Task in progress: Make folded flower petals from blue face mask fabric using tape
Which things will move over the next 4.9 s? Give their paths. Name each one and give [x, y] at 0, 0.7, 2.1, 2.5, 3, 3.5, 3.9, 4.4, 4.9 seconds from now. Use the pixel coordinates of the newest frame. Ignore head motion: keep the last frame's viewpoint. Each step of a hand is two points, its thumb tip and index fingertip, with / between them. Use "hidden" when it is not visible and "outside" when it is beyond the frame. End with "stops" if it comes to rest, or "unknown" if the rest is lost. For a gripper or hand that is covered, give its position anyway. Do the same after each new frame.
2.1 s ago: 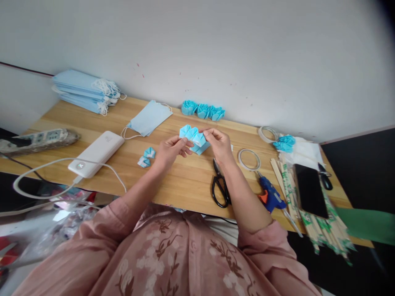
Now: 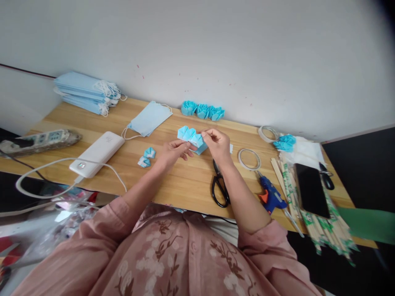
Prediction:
strip of joined blue fabric petals: [189, 136] [187, 135] [191, 138] [189, 137] [192, 137] [189, 138] [192, 137] [189, 142] [189, 144]
left hand: [193, 143]/[194, 149] [189, 141]/[188, 146] [191, 146]/[188, 152] [189, 146]/[187, 152] [190, 143]/[188, 147] [190, 143]/[185, 148] [189, 141]/[187, 147] [184, 137]/[183, 141] [187, 139]/[185, 142]
right hand: [202, 133]/[202, 140] [202, 133]/[199, 139] [199, 137]/[198, 143] [196, 139]/[198, 145] [194, 142]/[200, 146] [196, 140]/[198, 147] [195, 142]/[202, 146] [193, 146]/[200, 149] [192, 148]/[198, 151]

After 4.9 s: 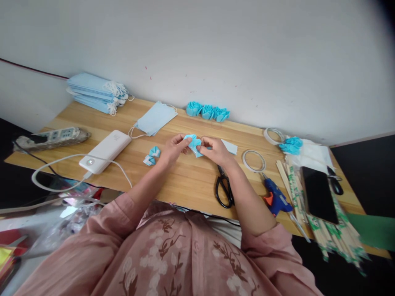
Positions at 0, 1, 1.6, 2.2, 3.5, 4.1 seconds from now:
strip of joined blue fabric petals: [194, 144] [197, 147] [191, 144] [191, 147] [178, 138] [178, 138]
single folded blue fabric petal: [155, 152] [155, 152] [155, 152] [155, 152] [155, 153] [203, 142]
left hand: [193, 138]/[190, 142] [194, 141]/[189, 145] [185, 138]/[183, 135] [186, 143]/[187, 136] [168, 186]/[170, 193] [183, 166]/[184, 170]
right hand: [197, 148]/[203, 151] [203, 137]/[204, 141] [207, 152]/[203, 148] [198, 150]/[193, 140] [159, 147]/[157, 150] [210, 137]/[212, 130]

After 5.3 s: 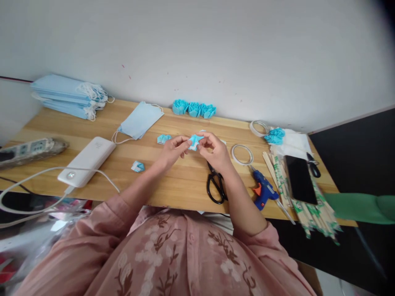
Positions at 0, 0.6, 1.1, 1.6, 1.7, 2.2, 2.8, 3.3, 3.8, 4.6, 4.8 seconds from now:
right hand: [198, 146]/[196, 135] [199, 144]/[197, 147] [197, 146]/[196, 147] [198, 145]/[196, 149] [199, 144]/[197, 148] [196, 147]/[196, 136] [197, 145]/[196, 134] [196, 148]/[195, 132] [198, 145]/[199, 150] stops

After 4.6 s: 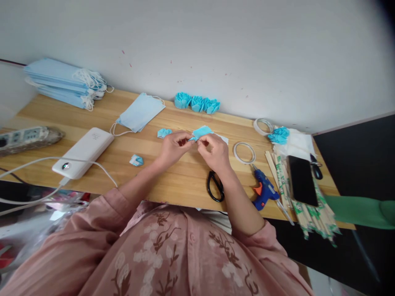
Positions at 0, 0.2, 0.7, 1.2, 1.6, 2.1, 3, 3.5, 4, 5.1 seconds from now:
right hand: [199, 143]/[200, 147] [199, 143]/[201, 148] [200, 144]/[200, 148] [199, 144]/[198, 148] [199, 144]/[201, 149] [201, 144]/[198, 148] [204, 138]/[202, 128] [201, 141]/[200, 127] [199, 139]/[197, 140] [199, 139]/[196, 141]

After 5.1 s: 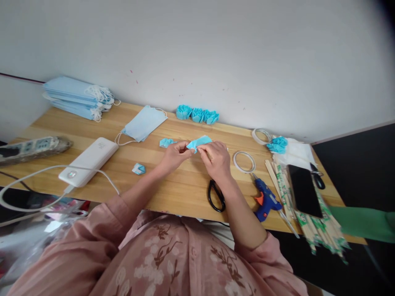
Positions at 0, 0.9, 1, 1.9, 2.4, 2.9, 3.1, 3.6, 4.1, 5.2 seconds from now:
single folded blue fabric petal: [193, 146] [195, 143] [197, 143] [198, 147] [197, 144] [198, 147] [198, 148] [199, 148] [199, 148] [209, 162]
left hand: [195, 150]/[190, 153] [192, 146]/[193, 153] [193, 147]/[193, 154] [194, 148]/[190, 153] [194, 149]/[190, 153] [197, 152]/[194, 155] [197, 153]/[194, 157] [198, 154]/[195, 157] [198, 154]/[195, 157] [204, 161]/[199, 166]
right hand: [199, 149]/[196, 151] [201, 197]/[193, 189] [208, 177]/[205, 165] [205, 153]/[209, 138] [205, 155]/[203, 151] [201, 155]/[199, 156] [201, 155]/[200, 156] [201, 156]/[199, 156] [203, 156]/[199, 157] [224, 166]/[218, 163]

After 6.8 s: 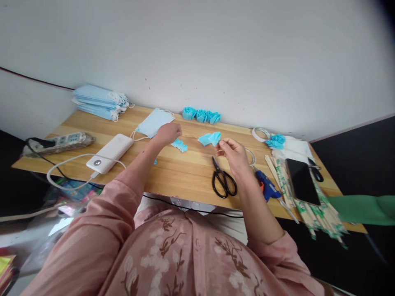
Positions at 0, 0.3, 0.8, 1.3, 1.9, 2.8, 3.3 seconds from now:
strip of joined blue fabric petals: [180, 146] [179, 146] [198, 140] [202, 143] [199, 159] [191, 137] [190, 137]
single folded blue fabric petal: [214, 138] [212, 137] [209, 130] [202, 133] [218, 132] [209, 136] [202, 144]
left hand: [179, 134]/[179, 135] [180, 141]/[181, 141] [192, 135]/[191, 136] [201, 139]/[200, 140] [200, 154]/[197, 157] [194, 135]/[192, 135] [191, 137]/[196, 135]
right hand: [219, 142]/[218, 146] [216, 141]/[216, 145] [213, 133]/[211, 136] [207, 135]/[206, 139] [223, 133]/[221, 137] [216, 138]/[215, 142] [209, 145]/[209, 150]

